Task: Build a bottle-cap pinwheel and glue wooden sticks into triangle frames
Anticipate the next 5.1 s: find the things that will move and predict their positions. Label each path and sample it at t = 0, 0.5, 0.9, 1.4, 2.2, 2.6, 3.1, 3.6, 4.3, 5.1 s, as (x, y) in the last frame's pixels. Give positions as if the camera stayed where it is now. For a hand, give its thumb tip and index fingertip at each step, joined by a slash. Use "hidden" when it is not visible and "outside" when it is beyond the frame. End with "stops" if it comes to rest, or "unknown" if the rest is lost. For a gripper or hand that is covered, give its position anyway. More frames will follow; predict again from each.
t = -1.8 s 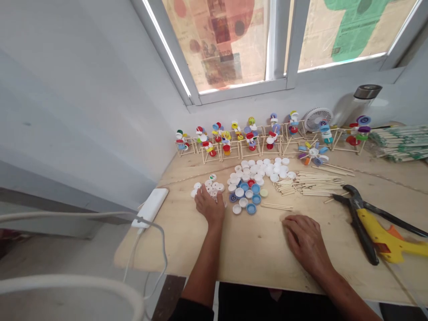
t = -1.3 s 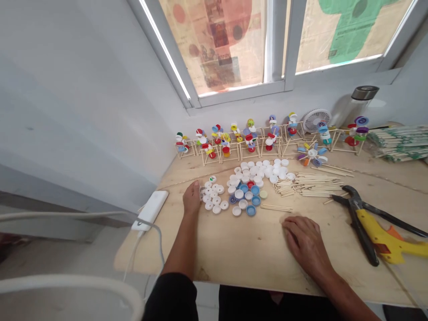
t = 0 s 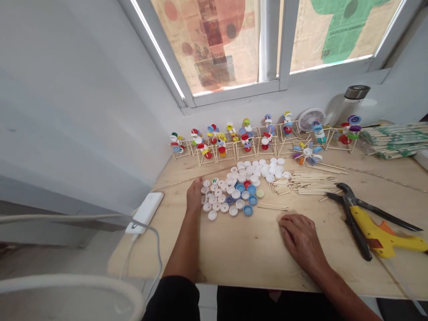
white bottle cap: (233, 210) (233, 210) (233, 210) (246, 219) (270, 236) (271, 234) (266, 234) (242, 222) (238, 219) (238, 219)
thin wooden stick: hidden hidden hidden hidden hidden hidden hidden (283, 214) (267, 248) (277, 239)
thin wooden stick: hidden hidden hidden hidden hidden hidden hidden (285, 215) (272, 262) (286, 239)
left hand: (198, 179)/(204, 176) (191, 201)/(191, 194) (203, 198)/(194, 191) (234, 215)/(237, 216) (269, 243)/(275, 246) (269, 242)/(275, 244) (266, 241)/(271, 242) (241, 229)/(245, 228) (274, 256)/(274, 267) (274, 243)/(272, 246)
right hand: (284, 229)/(278, 225) (284, 229)/(279, 225) (289, 233)/(283, 226) (296, 241)/(288, 235) (311, 194)/(309, 195) (304, 193)/(305, 195) (302, 198)/(305, 200) (287, 214)/(287, 218) (264, 244)/(267, 246) (285, 234)/(285, 238)

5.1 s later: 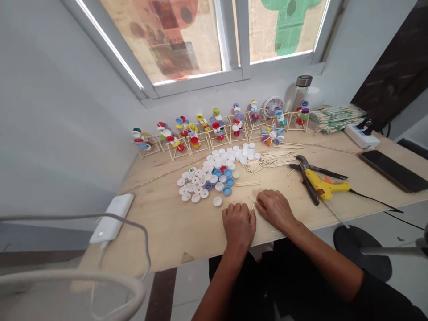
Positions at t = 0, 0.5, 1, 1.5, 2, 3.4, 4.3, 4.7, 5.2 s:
yellow hot glue gun: (322, 187) (317, 183) (319, 183) (284, 207) (275, 207) (275, 208) (275, 206) (275, 207) (302, 176)
right hand: (259, 202)/(259, 205) (327, 186)/(322, 181) (333, 189)/(322, 178) (282, 213)/(286, 218) (272, 213)/(278, 217) (273, 213)/(278, 217) (272, 213)/(277, 216) (273, 212)/(277, 216) (289, 187)/(287, 184)

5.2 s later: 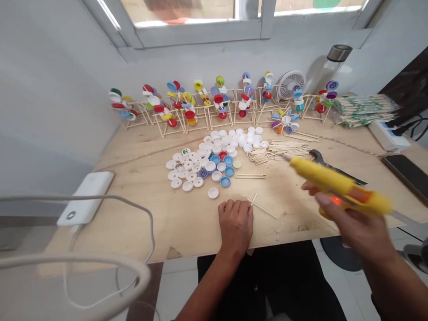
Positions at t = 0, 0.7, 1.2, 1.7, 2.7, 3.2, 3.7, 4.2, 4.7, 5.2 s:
yellow hot glue gun: (340, 187) (321, 211) (342, 183) (334, 177) stops
thin wooden stick: (263, 210) (263, 210) (263, 210) (263, 210) (260, 208) (264, 203) stops
left hand: (249, 207)/(251, 211) (248, 207)/(251, 211) (248, 207)/(252, 210) (249, 207)/(252, 211) (250, 207)/(251, 210) (250, 207)/(250, 211) (249, 207)/(250, 211) (250, 207)/(251, 208) (250, 207)/(253, 202) (250, 208)/(253, 202)
right hand: (316, 199)/(311, 193) (313, 216)/(310, 202) (343, 188)/(336, 178) (340, 182)/(333, 173) (264, 208)/(266, 213) (268, 205)/(270, 210) (268, 205)/(270, 210) (267, 207)/(263, 202) stops

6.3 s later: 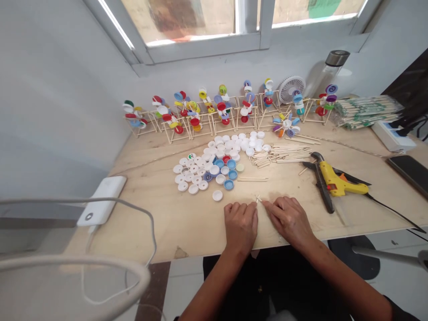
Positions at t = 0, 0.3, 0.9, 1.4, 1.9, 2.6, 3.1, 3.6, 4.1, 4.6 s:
thin wooden stick: (256, 204) (253, 213) stops
thin wooden stick: hidden (251, 181) (251, 181) (250, 183) (266, 219) (261, 226) (265, 228) stops
left hand: (254, 211)/(258, 206) (243, 214)/(247, 209) (233, 223)/(239, 223) (234, 223)/(239, 223) (236, 225)/(241, 220) (245, 230)/(250, 231) stops
right hand: (269, 210)/(263, 204) (282, 207)/(276, 199) (265, 181)/(265, 183) (262, 178)/(262, 181) (281, 216)/(286, 222) (278, 223)/(281, 229) (282, 220)/(284, 225) (288, 226)/(288, 225) (286, 226)/(285, 226) (284, 225)/(285, 226)

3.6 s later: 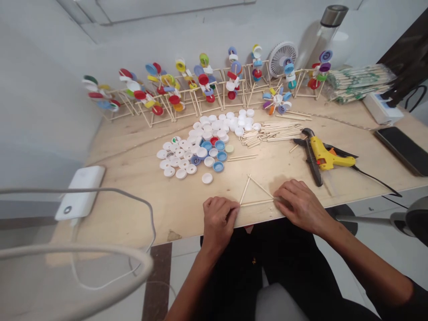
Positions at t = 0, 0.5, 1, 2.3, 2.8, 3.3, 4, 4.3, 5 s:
thin wooden stick: (257, 202) (256, 203) (256, 202) (254, 206) (252, 199) (254, 200) (255, 202) (255, 203) (235, 191)
left hand: (236, 207)/(240, 212) (236, 207)/(240, 211) (236, 207)/(240, 210) (233, 211)/(235, 216) (232, 206)/(233, 210) (235, 206)/(236, 211) (235, 206)/(237, 210) (235, 206)/(238, 210) (222, 203)/(223, 206)

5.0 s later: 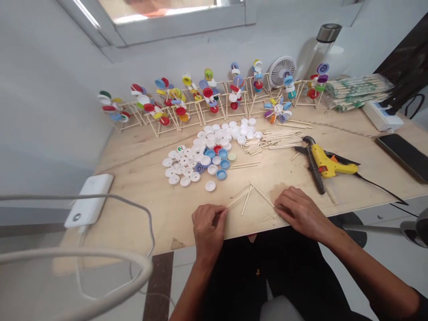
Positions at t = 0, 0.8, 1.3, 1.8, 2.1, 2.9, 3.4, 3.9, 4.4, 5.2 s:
yellow hot glue gun: (326, 164) (326, 164) (325, 163) (323, 162) (336, 159) (301, 212) (305, 215) stops
thin wooden stick: (237, 199) (235, 193) (237, 190) (236, 190) (236, 190) hidden hidden hidden hidden hidden
left hand: (225, 211)/(226, 214) (228, 208)/(231, 206) (233, 206)/(242, 205) (237, 207)/(245, 206) (236, 207)/(245, 201) (243, 200)/(257, 191) (246, 201)/(259, 193) unknown
right hand: (278, 208)/(278, 211) (281, 208)/(280, 210) (342, 174)/(337, 163) (335, 170)/(327, 159) (336, 167)/(334, 161) (300, 219)/(296, 216) (303, 222)/(304, 222) (301, 223)/(307, 226) (302, 223)/(308, 226) (302, 223)/(312, 227)

